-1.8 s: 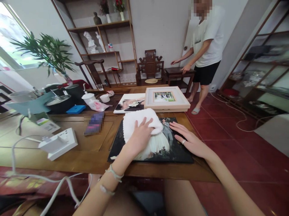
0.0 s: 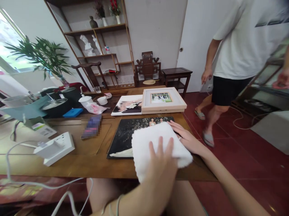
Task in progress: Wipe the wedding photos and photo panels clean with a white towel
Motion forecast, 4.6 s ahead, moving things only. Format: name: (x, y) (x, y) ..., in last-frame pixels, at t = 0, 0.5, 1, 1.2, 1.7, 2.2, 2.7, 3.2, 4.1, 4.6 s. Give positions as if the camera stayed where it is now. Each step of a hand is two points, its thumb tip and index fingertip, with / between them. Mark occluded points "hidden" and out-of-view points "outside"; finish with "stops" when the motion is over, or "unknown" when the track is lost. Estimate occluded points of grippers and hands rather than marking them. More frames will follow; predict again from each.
white fluffy towel: (159, 149) (144, 128) (145, 123) (130, 127) (160, 142) (112, 137) (111, 139) (123, 143) (128, 138) (138, 156)
left hand: (173, 161)/(175, 159) (153, 135)/(157, 135) (154, 128)/(156, 131) (140, 132)/(143, 134) (170, 156)/(173, 154) (123, 142)/(127, 142) (121, 143)/(125, 142) (130, 155)/(139, 151) (133, 148)/(141, 144) (146, 169)/(147, 173)
right hand: (171, 134)/(164, 125) (171, 134)/(164, 125) (171, 134)/(164, 125) (171, 134)/(164, 126) (175, 129)/(170, 119) (168, 139)/(164, 127) (168, 138)/(164, 127) (168, 138)/(164, 128) (169, 136)/(164, 124) (169, 136)/(164, 125)

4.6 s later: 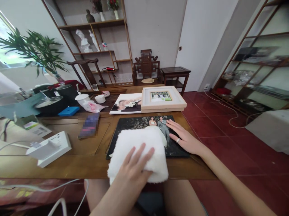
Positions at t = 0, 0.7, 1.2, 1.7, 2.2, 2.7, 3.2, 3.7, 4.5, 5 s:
white fluffy towel: (138, 156) (122, 126) (140, 134) (136, 142) (122, 133) (116, 141) (116, 131) (114, 140) (143, 152) (140, 124)
left hand: (147, 168)/(148, 173) (129, 131)/(135, 128) (144, 147)/(152, 145) (141, 158)/(148, 159) (127, 145)/(133, 144) (120, 151)/(127, 148) (122, 139)/(126, 140) (122, 146)/(127, 146) (148, 167)/(160, 167) (148, 131)/(153, 129)

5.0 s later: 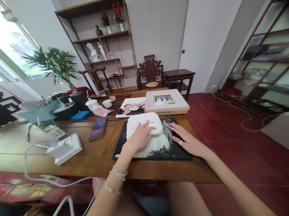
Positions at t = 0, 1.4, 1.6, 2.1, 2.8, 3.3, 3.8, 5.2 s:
white fluffy towel: (143, 127) (153, 140) (152, 127) (152, 123) (159, 130) (149, 136) (151, 128) (144, 139)
left hand: (151, 133)/(156, 132) (162, 148)/(168, 145) (164, 131)/(166, 131) (162, 125)/(162, 127) (170, 142)/(174, 141) (157, 146)/(165, 143) (158, 139)/(164, 140) (142, 152)/(156, 154)
right hand: (172, 138)/(167, 127) (174, 136)/(167, 128) (173, 138)/(167, 129) (174, 138)/(167, 129) (181, 131)/(172, 121) (174, 137)/(167, 128) stops

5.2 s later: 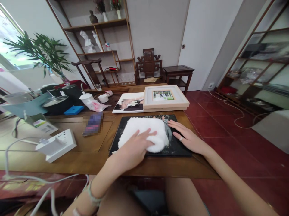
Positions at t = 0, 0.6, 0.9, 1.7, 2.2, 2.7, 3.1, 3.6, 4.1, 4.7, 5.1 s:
white fluffy towel: (143, 135) (144, 154) (139, 132) (138, 133) (135, 126) (131, 132) (129, 122) (135, 144) (121, 123) (121, 136) (121, 119)
left hand: (140, 148)/(154, 150) (148, 167)/(158, 171) (136, 145)/(150, 145) (143, 148)/(147, 146) (142, 138)/(145, 136) (136, 144)/(138, 145) (136, 130)/(138, 130) (138, 160)/(138, 163) (126, 132)/(127, 133) (123, 148)/(123, 154) (131, 127)/(131, 127)

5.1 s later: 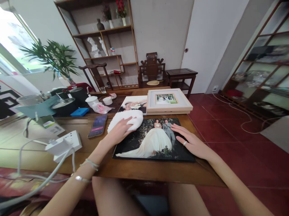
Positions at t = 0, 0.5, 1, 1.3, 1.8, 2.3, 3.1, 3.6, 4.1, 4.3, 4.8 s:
white fluffy towel: (125, 122) (124, 146) (126, 122) (135, 150) (137, 124) (157, 156) (150, 140) (152, 130) (157, 150) (159, 155) (156, 133)
left hand: (135, 129)/(135, 129) (125, 163)/(124, 171) (137, 130)/(136, 130) (140, 167)/(137, 171) (147, 134)/(148, 132) (168, 171)/(169, 172) (160, 155)/(162, 153) (160, 143)/(164, 138) (170, 164)/(169, 162) (173, 173)/(174, 169) (167, 142)/(167, 138)

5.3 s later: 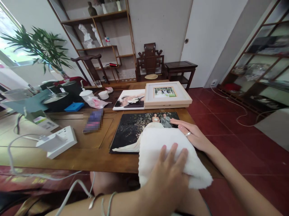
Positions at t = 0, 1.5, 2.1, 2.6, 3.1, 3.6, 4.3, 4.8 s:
white fluffy towel: (171, 159) (144, 131) (150, 120) (156, 156) (145, 121) (142, 151) (138, 122) (140, 141)
left hand: (188, 177)/(187, 173) (153, 137)/(151, 135) (160, 132)/(161, 128) (169, 176)/(170, 173) (153, 133)/(156, 130) (151, 172)/(149, 173) (146, 134)/(149, 131) (145, 160)/(145, 160)

